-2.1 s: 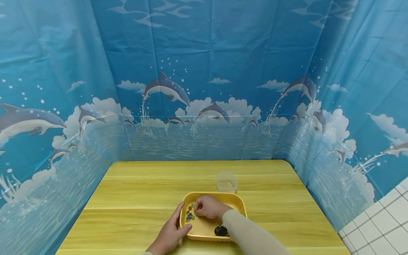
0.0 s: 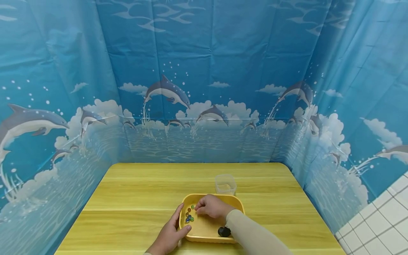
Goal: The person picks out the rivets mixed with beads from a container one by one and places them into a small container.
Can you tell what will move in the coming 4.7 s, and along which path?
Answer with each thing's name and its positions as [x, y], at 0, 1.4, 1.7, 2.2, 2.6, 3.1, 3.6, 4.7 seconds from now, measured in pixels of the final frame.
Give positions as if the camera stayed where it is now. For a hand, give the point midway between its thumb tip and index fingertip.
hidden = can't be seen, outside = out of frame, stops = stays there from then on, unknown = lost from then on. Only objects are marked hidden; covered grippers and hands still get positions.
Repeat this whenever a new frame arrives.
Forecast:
small metal rivet: hidden [200, 207] [201, 207] [202, 205] [204, 199] [208, 192] [214, 187] [223, 181]
right hand: [202, 212] [206, 207] [206, 206] [208, 203] [210, 198] [214, 191] [219, 186] [229, 180]

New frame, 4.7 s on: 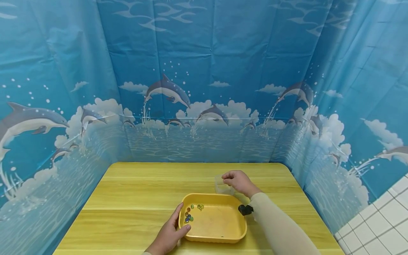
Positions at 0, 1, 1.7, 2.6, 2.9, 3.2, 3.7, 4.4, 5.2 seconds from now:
right hand: [229, 180] [230, 179] [231, 178] [221, 180] [215, 183] [210, 187] [205, 194] [201, 199] [200, 206]

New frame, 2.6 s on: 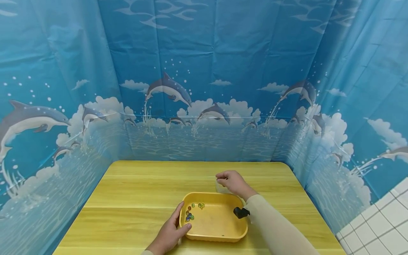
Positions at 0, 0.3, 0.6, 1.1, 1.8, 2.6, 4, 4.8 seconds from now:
right hand: [222, 179] [216, 182] [211, 186] [206, 193] [202, 198] [201, 204] [196, 210] [196, 215]

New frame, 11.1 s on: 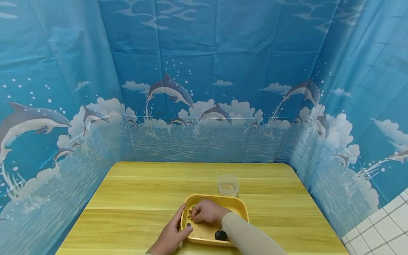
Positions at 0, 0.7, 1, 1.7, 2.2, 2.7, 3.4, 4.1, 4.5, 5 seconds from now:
small metal rivet: hidden hidden hidden hidden [193, 217] [198, 208] [210, 187] [221, 178] stops
right hand: [200, 221] [199, 222] [200, 222] [199, 220] [200, 217] [204, 207] [216, 186] [228, 178] [231, 177] [231, 178]

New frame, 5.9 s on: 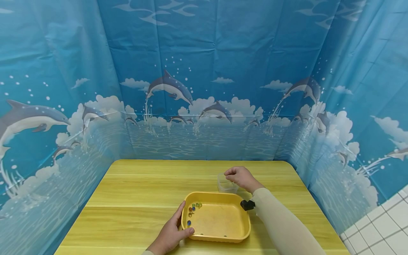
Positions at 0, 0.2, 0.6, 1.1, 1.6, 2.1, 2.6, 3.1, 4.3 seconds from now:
right hand: [231, 176] [231, 176] [233, 176] [229, 175] [211, 190] [204, 202] [203, 203] [204, 203] [212, 203]

